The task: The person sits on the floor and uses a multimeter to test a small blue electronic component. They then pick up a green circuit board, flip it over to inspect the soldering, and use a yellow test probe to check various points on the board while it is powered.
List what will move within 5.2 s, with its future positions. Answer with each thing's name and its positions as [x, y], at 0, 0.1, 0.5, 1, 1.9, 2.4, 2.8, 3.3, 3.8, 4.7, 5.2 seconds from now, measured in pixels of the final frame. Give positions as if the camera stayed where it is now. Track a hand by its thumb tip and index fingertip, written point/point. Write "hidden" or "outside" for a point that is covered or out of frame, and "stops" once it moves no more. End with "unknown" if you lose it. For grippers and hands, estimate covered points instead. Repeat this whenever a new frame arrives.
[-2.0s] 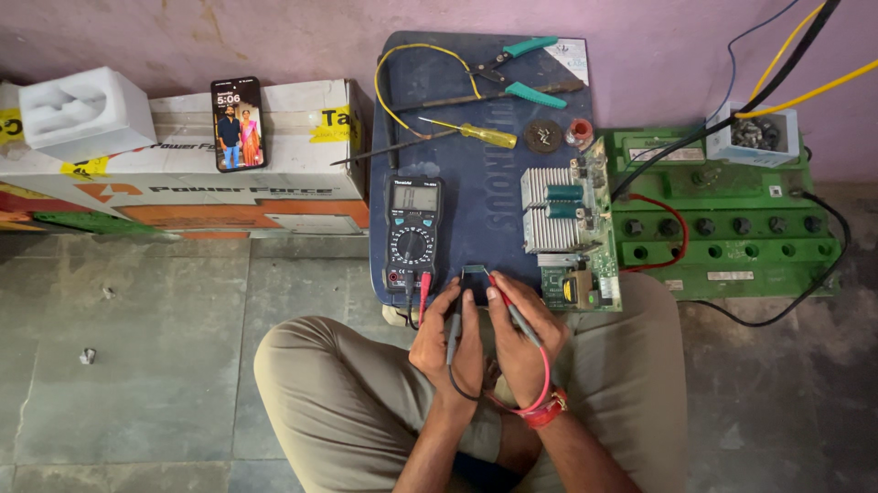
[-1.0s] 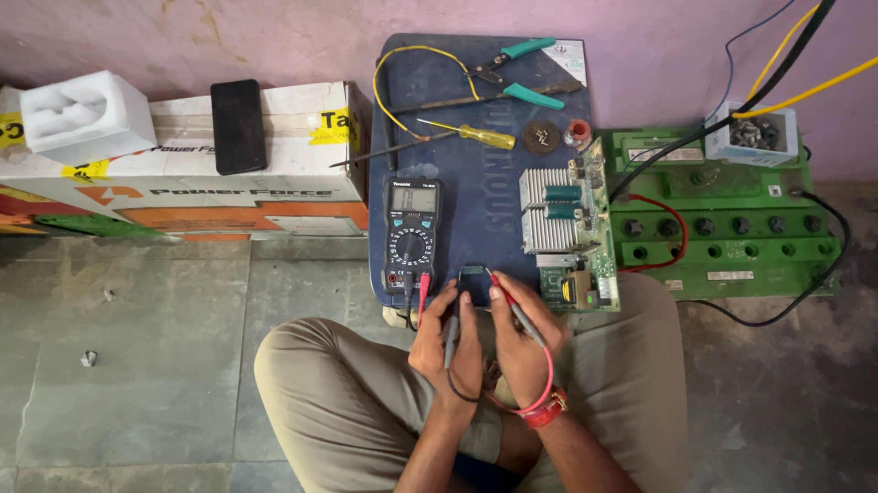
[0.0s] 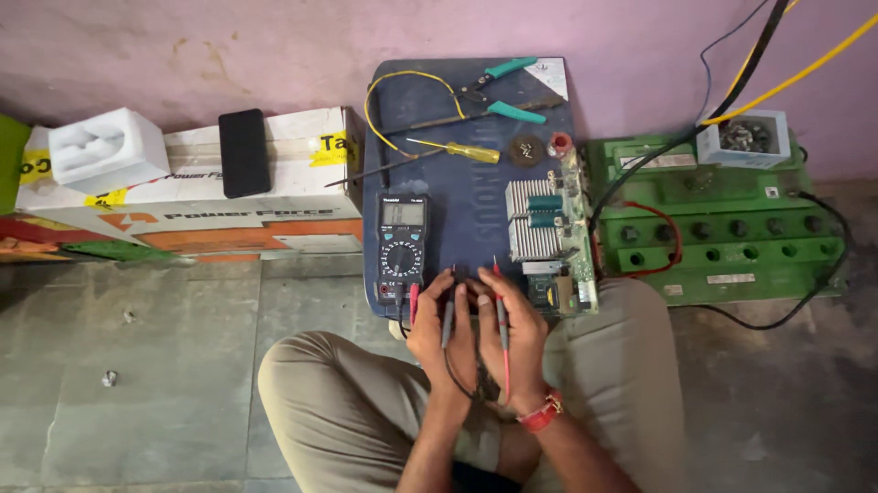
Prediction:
small blue electronic component: [465, 283] [465, 283] [461, 278] [461, 278] [461, 278] [461, 278] [461, 278] [461, 278] [461, 278] [457, 275] [483, 313]
red multimeter probe: [501, 311] [500, 312] [508, 304] [499, 308] [490, 308] [487, 308] [488, 309] [512, 297] [536, 310] [525, 325] [518, 327]
black multimeter probe: [447, 316] [447, 318] [447, 337] [448, 342] [447, 342] [448, 342] [448, 343] [457, 353] [451, 343] [465, 301] [440, 338]
left hand: [460, 290]/[446, 277] [460, 290]/[446, 277] [458, 314]/[441, 300] [459, 316]/[446, 303] [457, 314]/[446, 305] [459, 314]/[447, 304] [461, 315]/[447, 304] [456, 362]/[465, 323] [462, 336]/[451, 325] [472, 288]/[448, 276] [477, 329]/[471, 314]
right hand: [484, 295]/[485, 270] [484, 299]/[485, 274] [493, 301]/[505, 261] [489, 301]/[491, 283] [480, 298]/[482, 280] [476, 300]/[480, 280] [475, 299]/[478, 281] [528, 321]/[507, 272] [531, 316]/[545, 286] [501, 310]/[503, 295] [486, 323]/[483, 302]

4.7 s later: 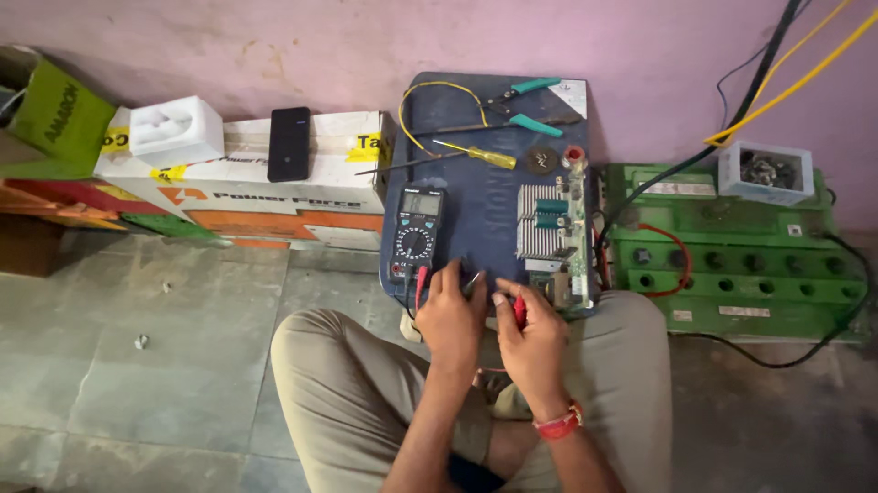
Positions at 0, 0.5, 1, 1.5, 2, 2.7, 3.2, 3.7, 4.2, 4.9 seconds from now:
small blue electronic component: [466, 267] [485, 302] [498, 303] [490, 307] [488, 310] [457, 321] [438, 325] [440, 333] stops
red multimeter probe: [520, 311] [514, 314] [534, 311] [525, 315] [524, 319] [490, 327] [481, 323] [482, 316] [472, 317] hidden
black multimeter probe: [469, 288] [441, 315] [434, 329] [436, 329] [433, 330] [402, 337] [390, 333] [399, 329] [403, 331] [407, 332]
left hand: [477, 276]/[455, 263] [475, 311]/[472, 298] [460, 309]/[462, 283] [467, 312]/[468, 297] [462, 312]/[461, 299] [427, 321]/[428, 313] [411, 326]/[413, 314] [415, 331]/[416, 320] [418, 333]/[420, 321] [422, 336]/[419, 327]
right hand: [499, 295]/[502, 282] [484, 307]/[484, 288] [503, 304]/[502, 287] [491, 304]/[490, 287] [487, 311]/[488, 292] [457, 325]/[454, 303] [464, 319]/[454, 300] [460, 329]/[441, 307] [444, 339]/[437, 310] [446, 334]/[441, 318]

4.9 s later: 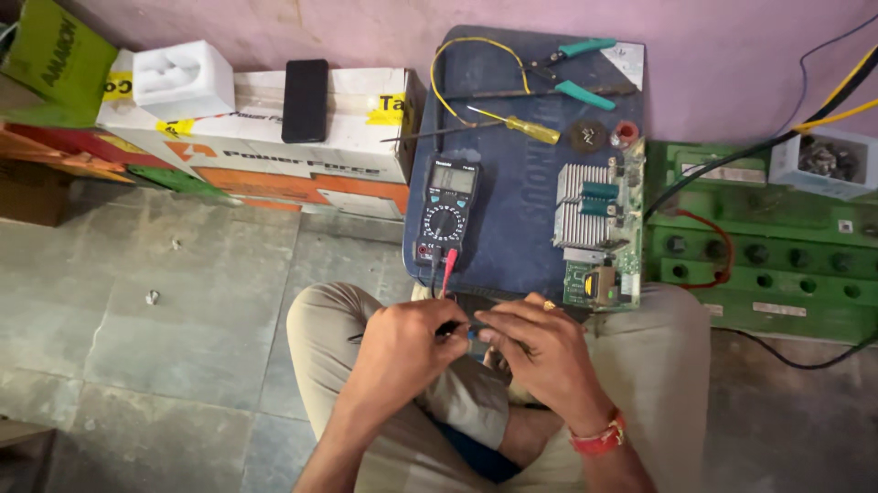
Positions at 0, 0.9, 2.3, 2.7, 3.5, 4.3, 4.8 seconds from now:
small blue electronic component: [473, 331] [475, 331] [488, 308] [489, 306] [484, 309] [475, 317] [474, 323]
red multimeter probe: hidden [518, 335] [539, 325] [538, 330] [530, 327] [521, 337] [520, 340]
black multimeter probe: [444, 329] [445, 336] [439, 336] [447, 332] [442, 332] [441, 342] [445, 346]
left hand: [461, 334]/[458, 324] [459, 337]/[460, 324] [472, 315]/[470, 305] [479, 320]/[470, 304] [472, 319]/[462, 309] [464, 331]/[458, 326] [465, 337]/[457, 333]
right hand: [486, 333]/[482, 315] [486, 336]/[484, 319] [496, 314]/[497, 300] [495, 314]/[497, 301] [491, 316]/[490, 304] [493, 322]/[489, 302] [492, 326]/[488, 310]

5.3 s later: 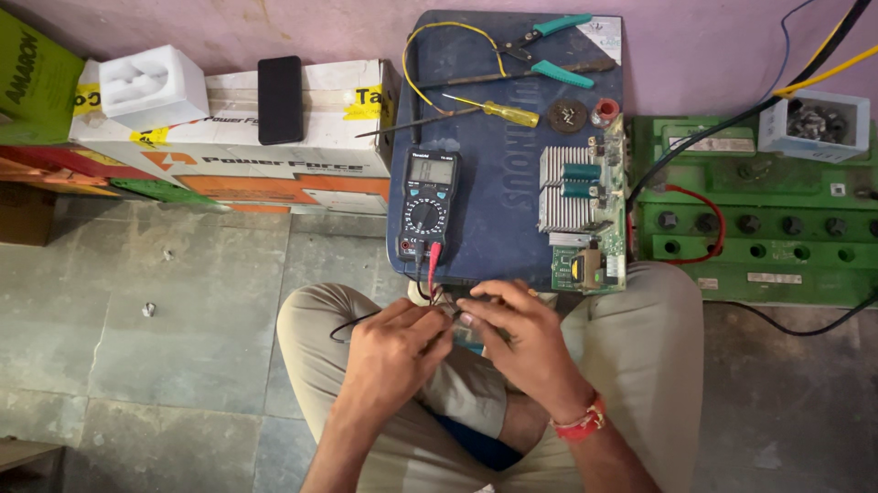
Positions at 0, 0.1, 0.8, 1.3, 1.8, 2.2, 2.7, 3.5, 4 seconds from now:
small blue electronic component: [457, 316] [457, 316] [458, 316] [458, 317] [458, 318] [457, 319] [469, 306] [503, 138] [503, 138]
red multimeter probe: [499, 329] [499, 329] [500, 330] [501, 330] [502, 333] [501, 333] [526, 317] [521, 217] hidden
black multimeter probe: [424, 345] [424, 345] [422, 346] [426, 342] [427, 342] [427, 343] [428, 314] [476, 316] [471, 329]
left hand: [448, 333]/[440, 328] [447, 332]/[440, 329] [446, 334]/[442, 326] [448, 332]/[440, 330] [449, 334]/[442, 329] [448, 334]/[441, 330] [455, 314]/[451, 299] [477, 310]/[487, 287] [468, 322]/[466, 297]
right hand: [471, 320]/[462, 300] [474, 319]/[462, 302] [468, 322]/[459, 298] [471, 320]/[465, 304] [473, 323]/[464, 307] [469, 321]/[463, 305] [486, 314]/[485, 298] [495, 200]/[501, 187] [486, 339]/[485, 306]

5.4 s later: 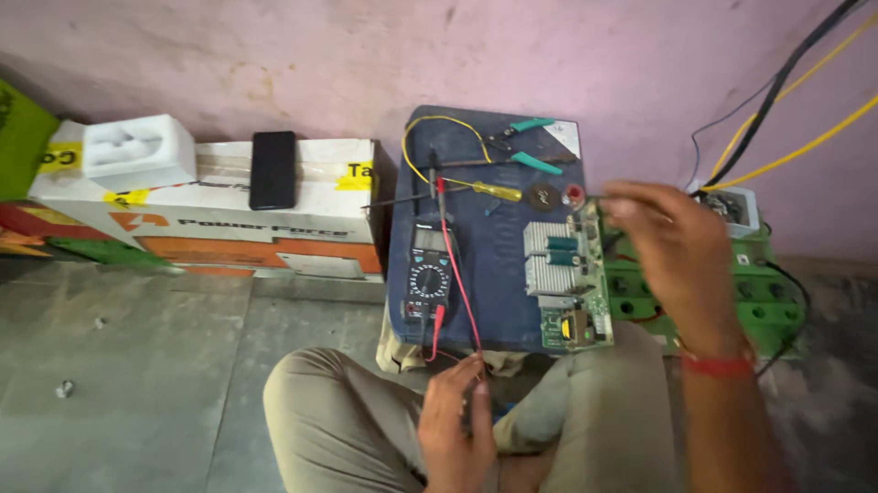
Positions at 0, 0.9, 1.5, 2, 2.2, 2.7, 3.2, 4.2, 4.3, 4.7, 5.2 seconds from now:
green circuit board with heatsinks: [572, 278] [565, 275] [529, 287] [533, 270] [535, 284] [566, 303] [618, 336] [624, 329] [625, 328] [613, 300] [621, 293]
left hand: [479, 384]/[476, 363] [564, 353]/[538, 309] [526, 330]/[510, 301] [517, 339]/[505, 319] [523, 341]/[519, 323] [544, 371]/[543, 347] [574, 411]/[580, 357] [609, 411]/[606, 353] [614, 409]/[609, 347] [629, 380]/[619, 307] [593, 342]/[601, 298]
right hand: [623, 207]/[615, 191] [717, 297]/[715, 285] outside unknown

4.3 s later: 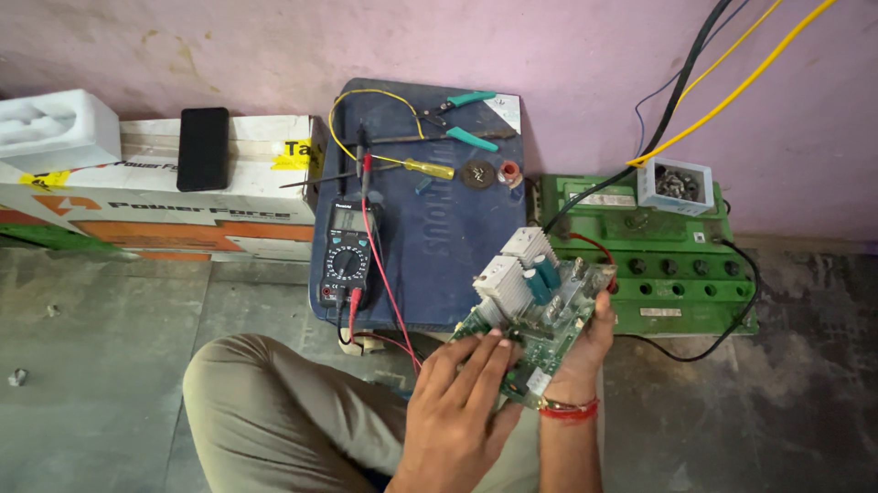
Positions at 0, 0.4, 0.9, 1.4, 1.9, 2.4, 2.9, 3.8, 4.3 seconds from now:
green circuit board with heatsinks: [538, 319] [528, 290] [533, 283] [516, 285] [518, 288] [515, 288] [513, 289] [551, 292] [548, 300]
left hand: [515, 404]/[504, 341] [531, 374]/[518, 298] [499, 334]/[505, 289] [488, 324]/[490, 289] [484, 328]/[486, 296] [469, 320]/[480, 293] [472, 319]/[486, 293] [562, 413]/[527, 296] [542, 378]/[535, 299]
right hand: [607, 297]/[563, 267] [581, 290]/[555, 271] [569, 284]/[560, 252] [535, 317]/[571, 245] [523, 320]/[578, 244] [522, 314]/[571, 241] [522, 313]/[564, 244] [552, 303]/[525, 285] [588, 284]/[546, 270]

